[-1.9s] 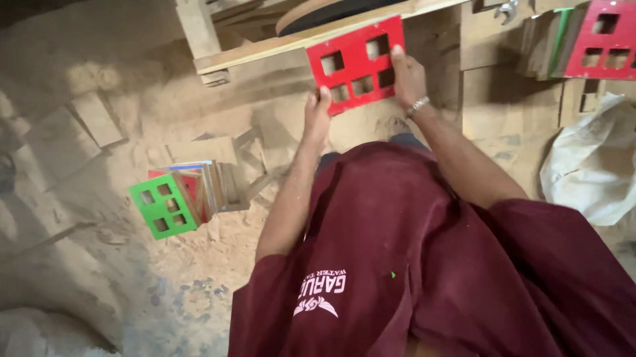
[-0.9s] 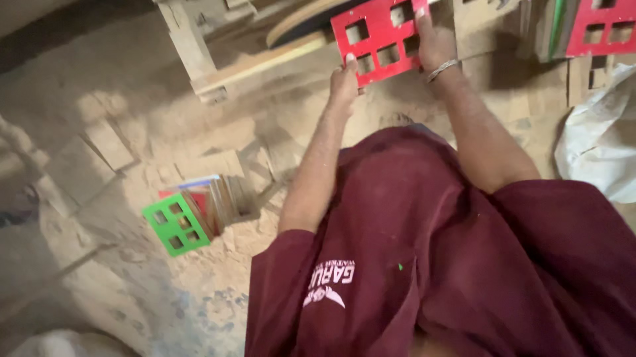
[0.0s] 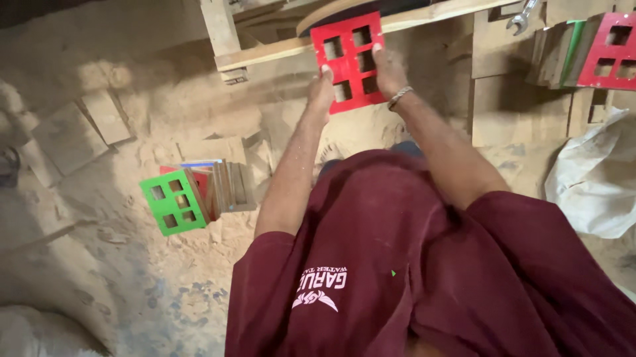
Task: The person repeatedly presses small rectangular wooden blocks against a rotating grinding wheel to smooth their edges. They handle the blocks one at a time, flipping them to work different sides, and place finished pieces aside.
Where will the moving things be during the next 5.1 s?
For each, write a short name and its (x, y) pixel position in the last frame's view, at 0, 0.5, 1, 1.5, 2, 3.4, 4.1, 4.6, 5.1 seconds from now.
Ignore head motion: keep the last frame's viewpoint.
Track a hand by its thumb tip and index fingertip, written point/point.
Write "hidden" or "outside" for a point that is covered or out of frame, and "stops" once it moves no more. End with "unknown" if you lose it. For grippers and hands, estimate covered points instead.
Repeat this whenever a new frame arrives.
red wooden block with square holes: (351, 61) (344, 60) (363, 57) (406, 38) (486, 112) outside stops
green wooden block with square holes: (173, 202) (173, 202) (173, 202) (173, 202) (173, 202) (173, 202) (189, 229) (352, 170) (423, 82)
left hand: (326, 67)/(333, 73) (323, 69)/(328, 76) (342, 61)/(349, 73) (384, 30)/(378, 45) (432, 123)/(438, 93) (275, 169)/(273, 174) (233, 198)/(221, 204) (353, 147)/(362, 144) (376, 94)/(377, 95)
right hand: (376, 48)/(369, 62) (372, 48)/(378, 76) (392, 43)/(392, 71) (440, 12)/(439, 32) (514, 132)/(519, 99) (623, 170)/(630, 173) (494, 161)/(495, 151) (388, 169)/(389, 135) (449, 77)/(451, 70)

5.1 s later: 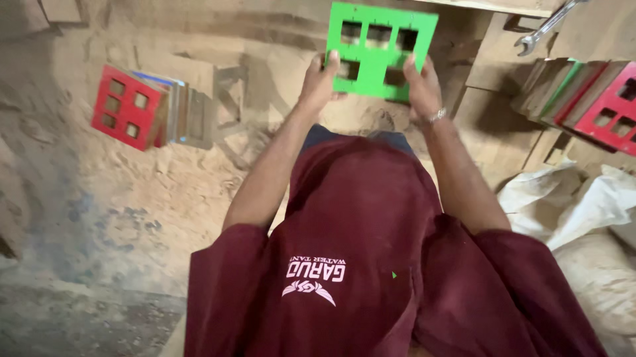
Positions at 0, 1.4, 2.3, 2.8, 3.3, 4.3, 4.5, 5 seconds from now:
green wooden block with square holes: (380, 52) (459, 24) (432, 23) (443, 93) (393, 35) (398, 32) (413, 35) (461, 44)
left hand: (335, 56)/(336, 58) (417, 22)/(409, 33) (388, 23)/(368, 33) (416, 97)/(399, 50) (360, 30)/(357, 34) (367, 25)/(363, 39) (381, 27)/(374, 40) (435, 31)/(423, 44)
right hand: (407, 59)/(410, 54) (504, 18)/(485, 32) (479, 14)/(454, 40) (459, 77)/(484, 71) (427, 31)/(414, 48) (431, 22)/(414, 55) (447, 26)/(427, 61) (494, 42)/(477, 68)

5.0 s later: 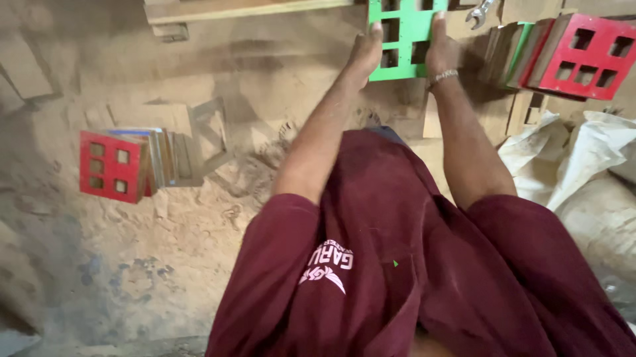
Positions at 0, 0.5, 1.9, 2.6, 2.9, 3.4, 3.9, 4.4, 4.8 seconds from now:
green wooden block with square holes: (405, 35) (379, 93) (351, 28) (368, 26) (382, 23) (420, 65) (380, 69) (329, 17) (363, 23)
left hand: (377, 27)/(371, 40) (356, 100)/(349, 74) (316, 28)/(314, 40) (334, 24)/(326, 38) (347, 21)/(336, 34) (381, 73)/(368, 46) (339, 96)/(328, 68) (297, 24)/(294, 30) (330, 30)/(323, 39)
right hand: (440, 25)/(431, 54) (406, 83)/(420, 64) (393, 10)/(383, 49) (411, 6)/(397, 44) (427, 1)/(417, 37) (470, 21)/(473, 18) (431, 77)/(436, 55) (370, 3)/(361, 33) (405, 7)/(394, 37)

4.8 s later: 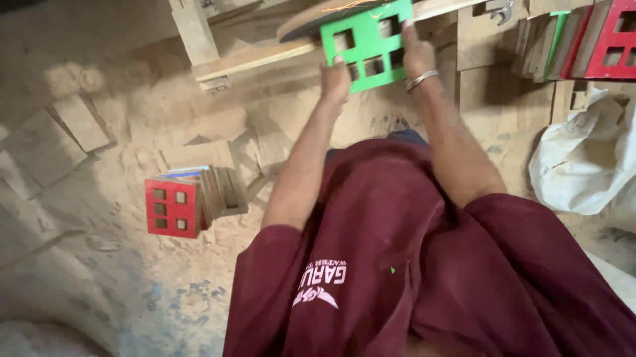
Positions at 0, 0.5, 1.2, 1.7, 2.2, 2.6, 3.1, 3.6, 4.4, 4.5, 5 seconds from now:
green wooden block with square holes: (369, 46) (401, 106) (326, 57) (333, 59) (360, 50) (394, 45) (437, 162) (485, 136) (522, 109) stops
red wooden block with square holes: (172, 208) (172, 208) (172, 208) (172, 208) (172, 208) (172, 208) (172, 208) (172, 208) (141, 201) (139, 205) (179, 188)
left hand: (338, 57)/(333, 65) (382, 117)/(368, 82) (303, 65)/(300, 74) (309, 65)/(313, 73) (336, 53)/(333, 62) (369, 32)/(360, 46) (400, 145)/(396, 135) (308, 161)/(305, 156) (180, 194)/(160, 191) (181, 196)/(154, 191) (203, 162)/(192, 166)
right hand: (408, 25)/(403, 54) (411, 92)/(437, 77) (350, 38)/(356, 58) (355, 35)/(356, 64) (387, 22)/(389, 58) (424, 12)/(425, 43) (434, 173)/(435, 169) (504, 140)/(503, 140) (402, 157)/(404, 158) (406, 151)/(409, 147) (365, 144)/(368, 130)

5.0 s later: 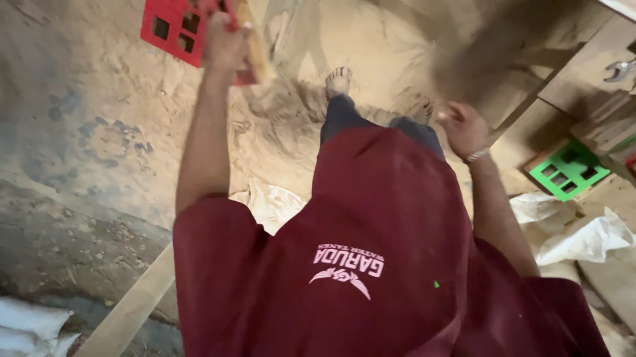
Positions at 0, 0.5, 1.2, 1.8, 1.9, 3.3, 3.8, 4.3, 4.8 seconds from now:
red wooden block with square holes: (234, 40) (478, 61) outside (528, 10) (532, 11) outside outside outside (455, 64)
left hand: (253, 24)/(235, 19) (406, 51)/(393, 36) outside outside/(457, 13) outside/(449, 5) outside outside outside (415, 61)/(419, 45)
right hand: (440, 116)/(451, 103) (466, 88)/(482, 66) outside/(483, 11) (556, 12)/(522, 39) (564, 16)/(529, 34) outside outside outside/(507, 2) (475, 47)/(492, 44)

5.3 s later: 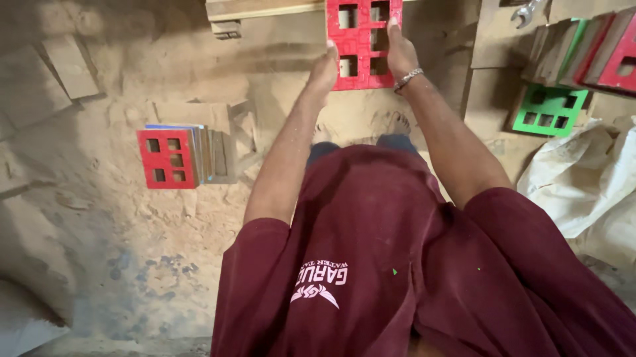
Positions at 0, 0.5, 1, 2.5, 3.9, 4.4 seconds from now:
red wooden block with square holes: (364, 42) (355, 45) (358, 45) (441, 86) (436, 29) (414, 83)
left hand: (333, 40)/(339, 52) (327, 46)/(330, 63) (331, 45)/(333, 59) (395, 108)/(399, 71) (409, 26)/(397, 41) (387, 91)/(383, 72)
right hand: (393, 19)/(386, 36) (385, 21)/(382, 48) (390, 21)/(386, 46) (483, 102)/(472, 68) outside/(460, 32) (424, 68)/(446, 58)

